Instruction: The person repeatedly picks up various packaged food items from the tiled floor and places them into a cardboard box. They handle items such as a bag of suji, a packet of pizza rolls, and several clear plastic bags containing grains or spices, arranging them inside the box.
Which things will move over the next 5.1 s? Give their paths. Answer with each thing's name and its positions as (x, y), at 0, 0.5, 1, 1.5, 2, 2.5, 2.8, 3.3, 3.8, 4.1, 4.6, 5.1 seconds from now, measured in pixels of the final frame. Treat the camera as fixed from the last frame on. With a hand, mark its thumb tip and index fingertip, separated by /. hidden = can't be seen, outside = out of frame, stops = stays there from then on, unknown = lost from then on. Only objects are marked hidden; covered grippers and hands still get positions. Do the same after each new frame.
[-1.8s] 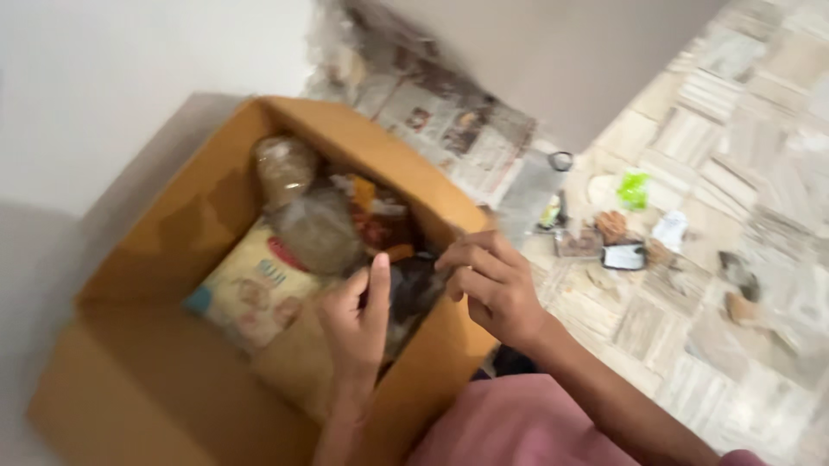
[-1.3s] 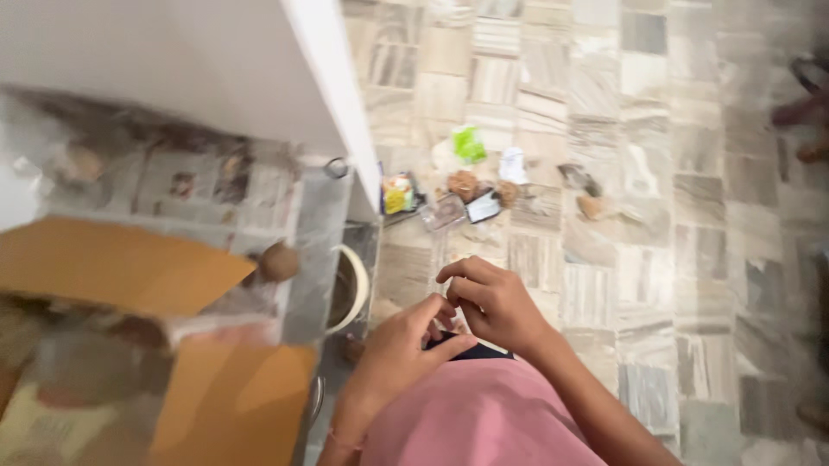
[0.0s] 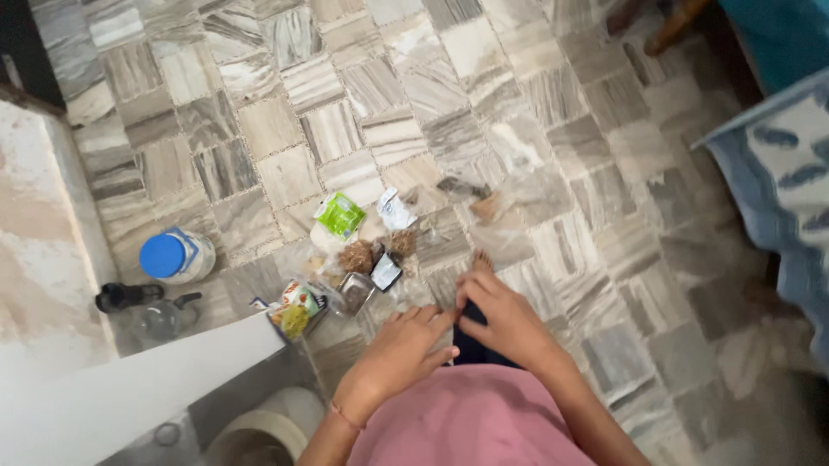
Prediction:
small clear bag of brown spice: (411, 198) (411, 198) (411, 198) (411, 198) (414, 183) (416, 170) (434, 181) (403, 274) (343, 451) outside outside outside
left hand: (454, 354)/(454, 309) (518, 230)/(505, 202) (483, 200)/(466, 186) (440, 192)/(432, 186) (414, 183)/(399, 182) (389, 159)/(393, 148) (426, 154)/(377, 141) (400, 316)/(383, 296) outside outside outside outside
right hand: (460, 320)/(464, 302) (512, 211)/(511, 201) (471, 192)/(462, 179) (444, 187)/(439, 180) (414, 167)/(420, 159) (427, 136)/(420, 140) (434, 116)/(422, 129) (450, 273)/(392, 271) outside outside outside outside

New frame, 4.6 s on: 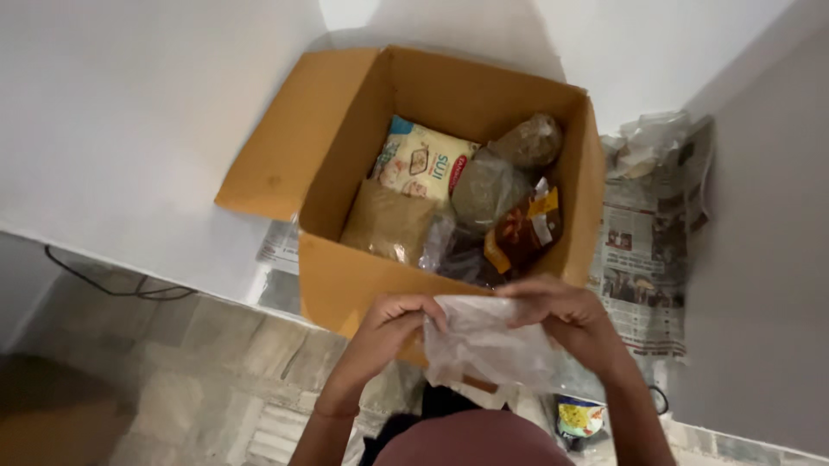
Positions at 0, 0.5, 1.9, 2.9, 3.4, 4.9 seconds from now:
small clear bag of brown spice: (486, 340) (427, 216) (455, 263) (436, 282) (428, 291) hidden
left hand: (422, 318)/(438, 326) (392, 213)/(404, 206) (425, 275)/(445, 253) (451, 303)/(463, 304) (419, 294)/(432, 303) outside
right hand: (538, 322)/(517, 322) (443, 239)/(445, 225) (496, 212)/(503, 207) (465, 276)/(458, 268) (452, 292)/(449, 295) outside

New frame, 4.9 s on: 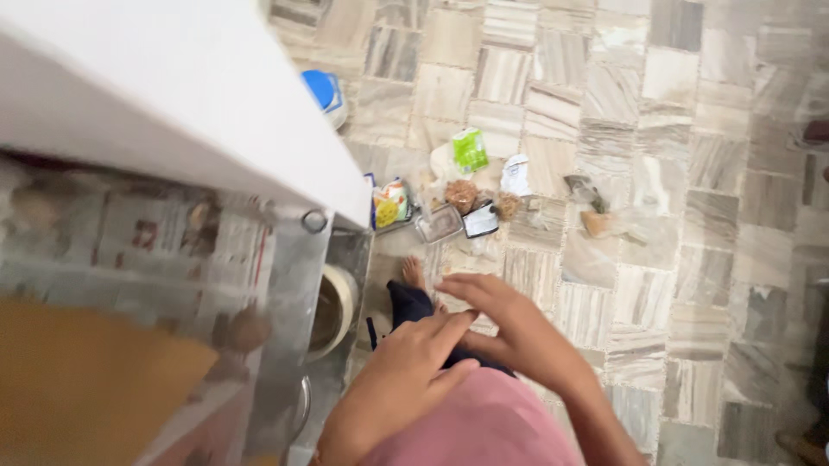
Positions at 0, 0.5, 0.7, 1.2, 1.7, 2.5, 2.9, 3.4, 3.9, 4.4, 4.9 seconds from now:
blue, white and yellow poha packet: (390, 203) (390, 203) (390, 203) (390, 203) (384, 191) (385, 200) (395, 191) (433, 167) (469, 171) (457, 254) (363, 393)
left hand: (470, 369)/(467, 315) (528, 187)/(523, 173) (520, 150)/(514, 148) (447, 164)/(446, 166) (401, 178)/(387, 170) (384, 183)/(385, 175) (397, 173)/(395, 167) (414, 147)/(416, 139) (478, 180)/(434, 129) (449, 308)/(438, 299) outside
right hand: (462, 338)/(440, 284) (509, 195)/(505, 162) (504, 164)/(499, 138) (468, 162)/(468, 158) (432, 186)/(429, 179) (417, 206)/(415, 196) (417, 190)/(426, 176) (454, 136)/(445, 128) (513, 115)/(495, 117) (486, 244)/(441, 242) outside

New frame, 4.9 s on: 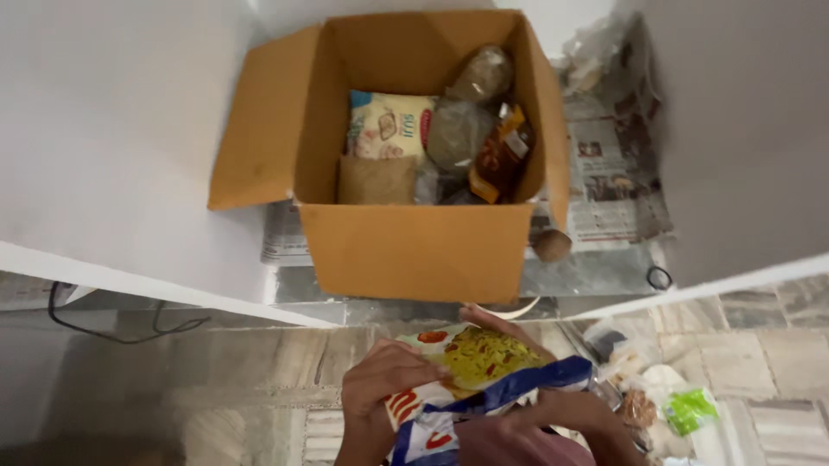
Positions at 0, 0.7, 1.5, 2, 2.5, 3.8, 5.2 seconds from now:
blue, white and yellow poha packet: (482, 375) (329, 171) (285, 174) (270, 153) (295, 151) (318, 185) (312, 196)
left hand: (434, 387)/(439, 370) (206, 138)/(218, 109) (272, 79)/(292, 103) (227, 121)/(241, 111) (288, 126)/(274, 109) (344, 179)/(336, 147) (320, 176)/(310, 116)
right hand: (504, 426)/(477, 319) (427, 143)/(422, 140) (304, 159)/(304, 174) (303, 137)/(311, 147) (314, 150)/(310, 160) (360, 218)/(375, 182) (352, 215)/(361, 206)

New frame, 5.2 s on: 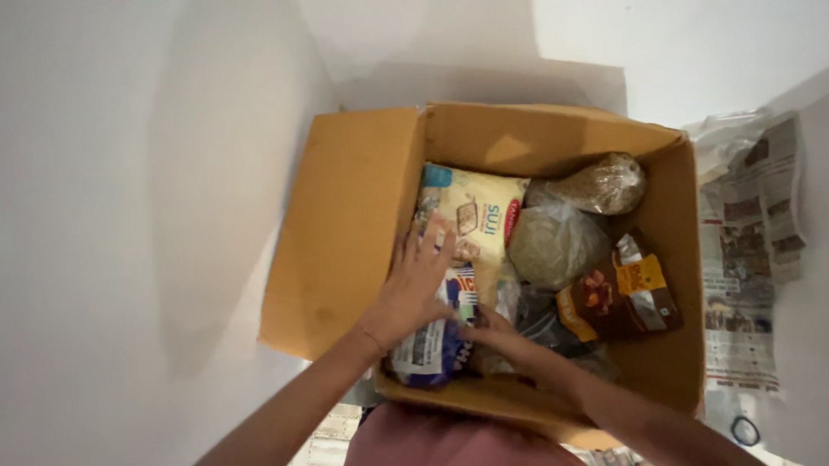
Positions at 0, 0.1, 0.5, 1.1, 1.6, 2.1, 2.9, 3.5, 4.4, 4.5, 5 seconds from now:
blue, white and yellow poha packet: (434, 326) (433, 327) (417, 303) (423, 310) (427, 306) (500, 365) stops
left hand: (460, 317)/(457, 229) (464, 302)/(452, 221) (465, 304)/(474, 259) (447, 297)/(445, 260) (460, 302)/(455, 258) outside/(593, 436) outside outside outside/(578, 458) (583, 447)/(575, 440) (557, 392)/(558, 388)
right hand: (459, 329)/(456, 299) (466, 333)/(463, 307) (452, 317)/(445, 306) (462, 329)/(454, 321) (485, 312)/(473, 297) outside/(562, 448) outside outside outside outside (630, 463)/(630, 459)

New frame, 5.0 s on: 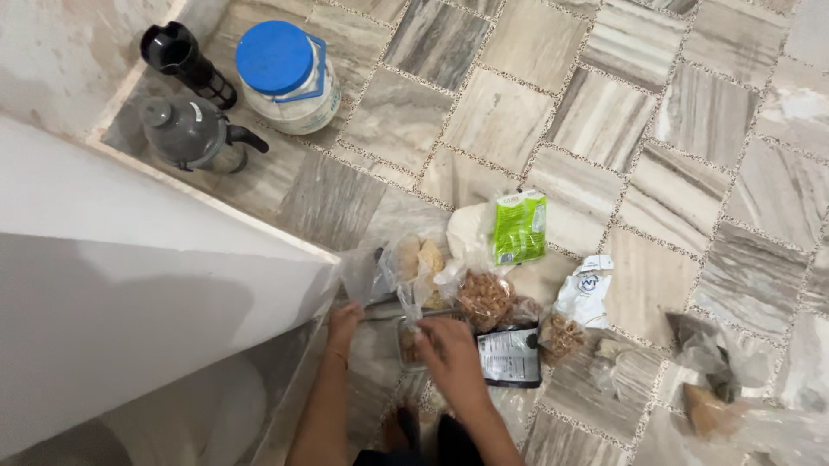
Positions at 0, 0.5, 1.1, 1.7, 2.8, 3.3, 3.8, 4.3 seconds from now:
clear bag of dark spice: (369, 278) (360, 318) hidden hidden hidden hidden hidden hidden
left hand: (366, 305)/(366, 294) (349, 356)/(349, 338) unknown
right hand: (422, 336)/(423, 322) (430, 435)/(444, 398) unknown

